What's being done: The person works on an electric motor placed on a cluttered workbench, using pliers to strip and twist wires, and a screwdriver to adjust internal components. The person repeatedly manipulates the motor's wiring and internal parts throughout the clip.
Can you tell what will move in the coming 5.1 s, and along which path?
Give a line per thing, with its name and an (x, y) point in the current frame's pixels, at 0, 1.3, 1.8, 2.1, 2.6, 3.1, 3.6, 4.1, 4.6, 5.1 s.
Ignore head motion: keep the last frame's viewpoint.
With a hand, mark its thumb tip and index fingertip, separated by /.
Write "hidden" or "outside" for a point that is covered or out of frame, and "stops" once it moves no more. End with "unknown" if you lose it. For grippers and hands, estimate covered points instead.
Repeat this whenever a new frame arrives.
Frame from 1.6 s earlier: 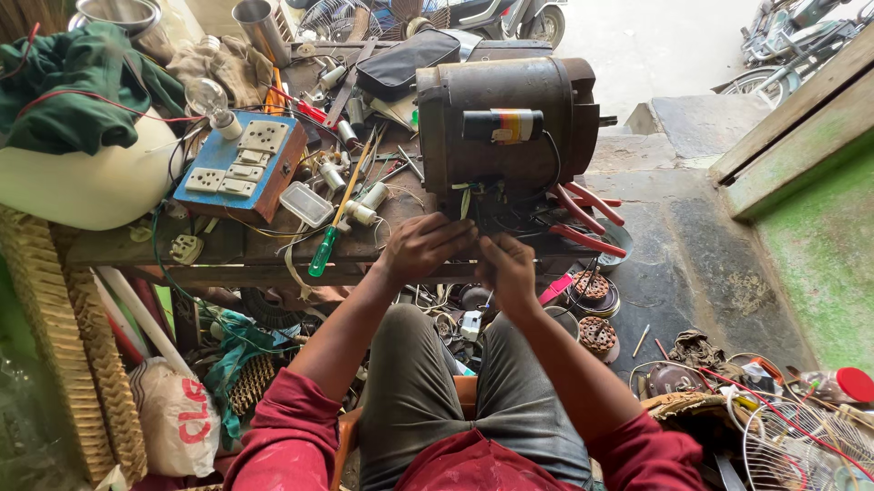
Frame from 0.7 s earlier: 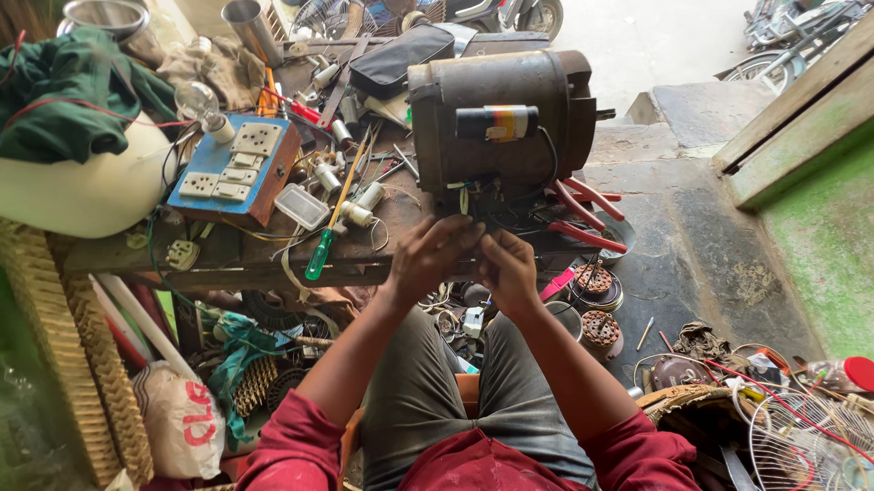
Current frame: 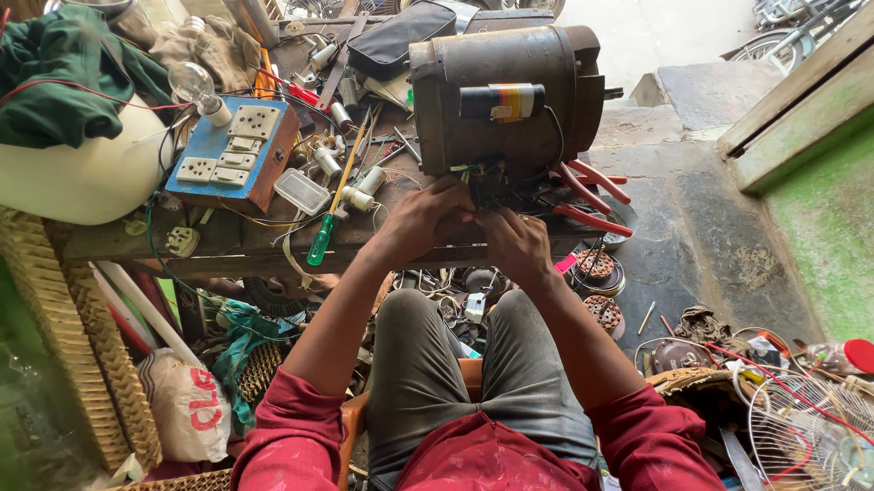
red-handled combination pliers: (584, 180) (570, 174) (619, 180) (549, 269) (502, 241) (509, 238) (509, 233) (515, 227) (537, 246) (556, 268)
left hand: (468, 220)/(468, 208) (471, 184)/(462, 188) (394, 118)/(385, 106) (391, 47)/(418, 32) (401, 34)/(453, 50) (378, 71)/(400, 56) (433, 234)/(430, 232) (503, 231)/(503, 231) (491, 201)/(496, 191) (494, 188)/(495, 186)
right hand: (486, 220)/(483, 214) (564, 191)/(581, 176) (625, 222)/(638, 196) (548, 311)/(548, 296) (515, 266)/(492, 236) (527, 261)/(500, 238) (532, 251)/(510, 236) (508, 275)/(515, 232) (543, 292)/(524, 255) (555, 314)/(543, 275)

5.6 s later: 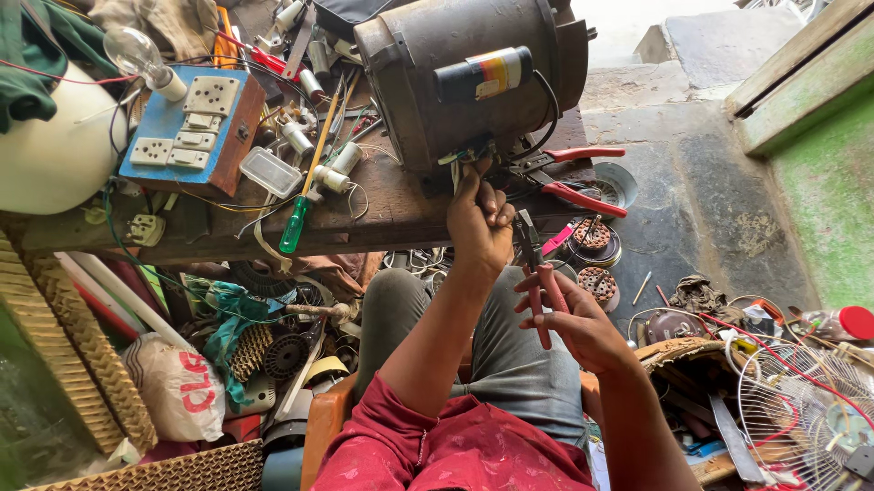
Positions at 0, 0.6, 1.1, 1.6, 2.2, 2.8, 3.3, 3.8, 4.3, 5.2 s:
red-handled combination pliers: (538, 270) (539, 271) (549, 265) (551, 261) (558, 157) stops
bunch of motor lead wires: (462, 168) (458, 171) (455, 171) (452, 174) (447, 171) (446, 169) stops
left hand: (466, 166)/(489, 159) (462, 173)/(476, 164) (463, 170)/(473, 167) (460, 168)/(485, 165) (449, 183)/(463, 172) (444, 185)/(459, 173) (443, 181)/(456, 174) (449, 181)/(463, 171) stops
right hand: (537, 318)/(524, 271) (536, 319)/(524, 279) (538, 316)/(530, 280) (541, 312)/(530, 277) (563, 191)/(571, 158) (495, 181)/(502, 176) (462, 183)/(465, 178) (463, 177)/(472, 168) (462, 181)/(473, 173) (466, 169)/(470, 166)

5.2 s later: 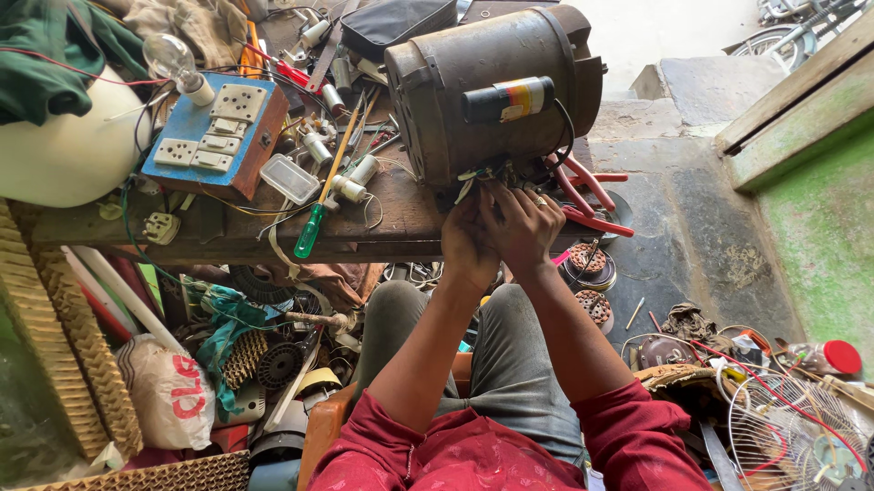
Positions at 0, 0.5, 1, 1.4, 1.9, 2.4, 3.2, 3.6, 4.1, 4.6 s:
left hand: (467, 198)/(482, 186) (464, 200)/(479, 189) (458, 200)/(485, 184) (392, 213)/(408, 217) (399, 194)/(413, 206) (472, 201)/(471, 188) stops
right hand: (487, 185)/(491, 182) (491, 194)/(494, 188) (494, 217)/(494, 204) (479, 187)/(494, 179) (475, 189)/(472, 190) (484, 194)/(486, 189) (489, 202)/(490, 195) stops

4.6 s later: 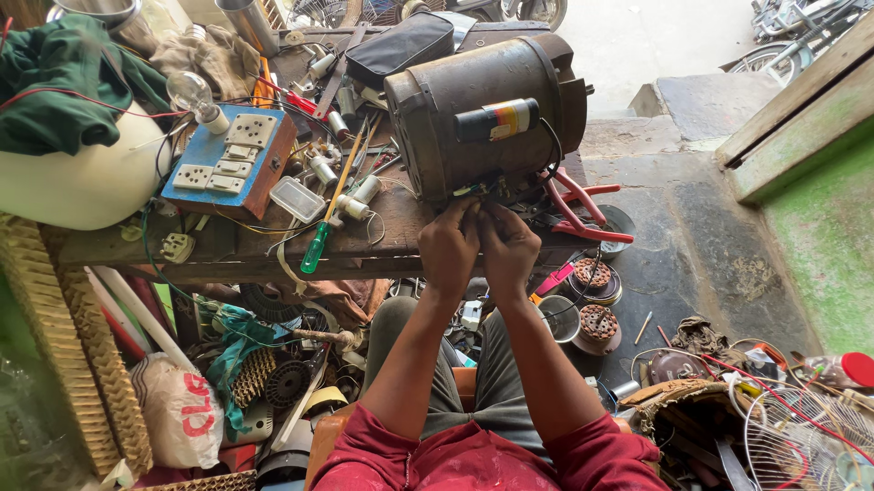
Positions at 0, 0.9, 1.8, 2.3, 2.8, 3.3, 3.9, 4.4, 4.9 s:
small metal nuts: hidden hidden hidden (416, 254) (425, 256) hidden hidden (416, 226) (416, 226)
left hand: (473, 207)/(474, 200) (477, 216)/(474, 208) (463, 232)/(463, 212) (380, 221)/(403, 199) (374, 223)/(413, 199) (377, 225)/(415, 215) (327, 232)/(363, 209) (364, 227)/(389, 214) (480, 216)/(472, 201)
right hand: (483, 216)/(485, 206) (487, 217)/(485, 209) (477, 203)/(484, 198) (476, 205)/(485, 197) (435, 266)/(431, 246) (429, 273)/(422, 259) (411, 231)/(415, 223) (570, 194)/(581, 196) (576, 233)/(576, 196)

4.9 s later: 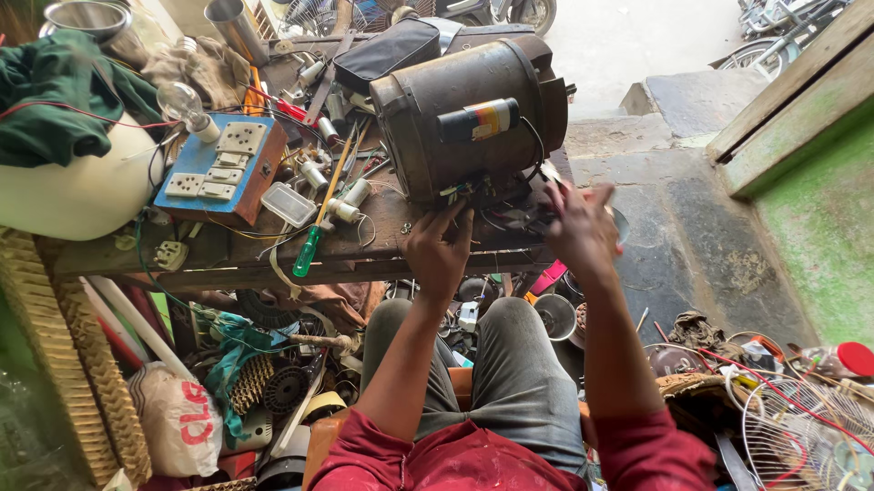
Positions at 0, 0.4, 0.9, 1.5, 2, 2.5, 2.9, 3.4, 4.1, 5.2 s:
red-handled combination pliers: (557, 188) (572, 208) (575, 206) (577, 244) (491, 252) (491, 242) (493, 244) (487, 249) (511, 268) (558, 193)
red-handled long-nose pliers: (541, 221) (541, 221) (553, 235) (503, 270) (325, 175) (329, 172) (334, 165) stops
left hand: (470, 213)/(461, 199) (477, 213)/(467, 193) (539, 271)/(522, 243) (460, 248)/(467, 249) (302, 104)/(302, 107) (341, 115)/(327, 107) (368, 147)/(356, 139) (435, 223)/(428, 212) (466, 222)/(462, 200) (459, 211)/(453, 198)
right hand: (565, 228)/(565, 192) (556, 232)/(568, 227) (555, 228)/(565, 224) (554, 277)/(562, 273) (519, 272)/(481, 257) (528, 257)/(487, 240) (526, 260)/(491, 258) (475, 284)/(474, 263) (538, 325)/(514, 283) (477, 222)/(486, 206)

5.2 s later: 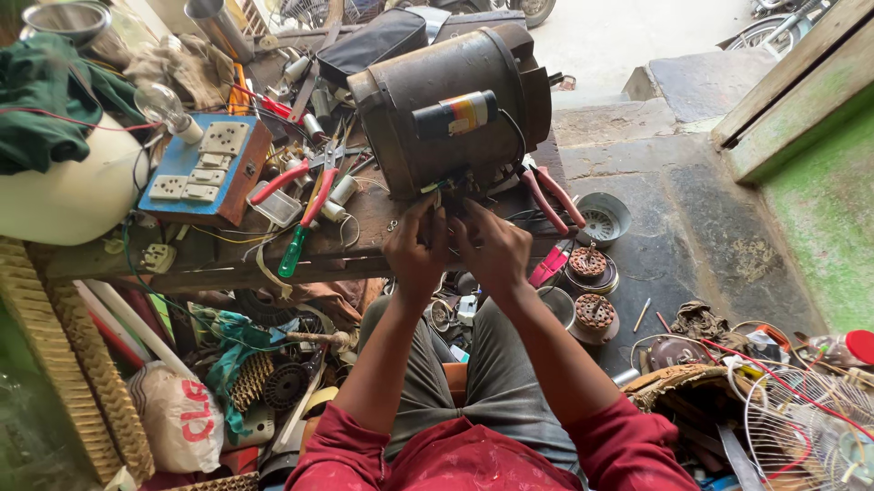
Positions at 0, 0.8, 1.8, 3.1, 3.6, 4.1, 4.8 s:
left hand: (440, 211)/(432, 197) (445, 183)/(424, 138) (426, 192)/(400, 174) (424, 201)/(425, 189) (434, 209)/(430, 192) (437, 203)/(436, 195) (442, 197)/(434, 191)
right hand: (461, 221)/(469, 204) (451, 201)/(456, 194) (451, 201)/(452, 194) (440, 211)/(449, 189) (446, 199)/(447, 185) (451, 199)/(456, 189) (452, 204)/(453, 191)

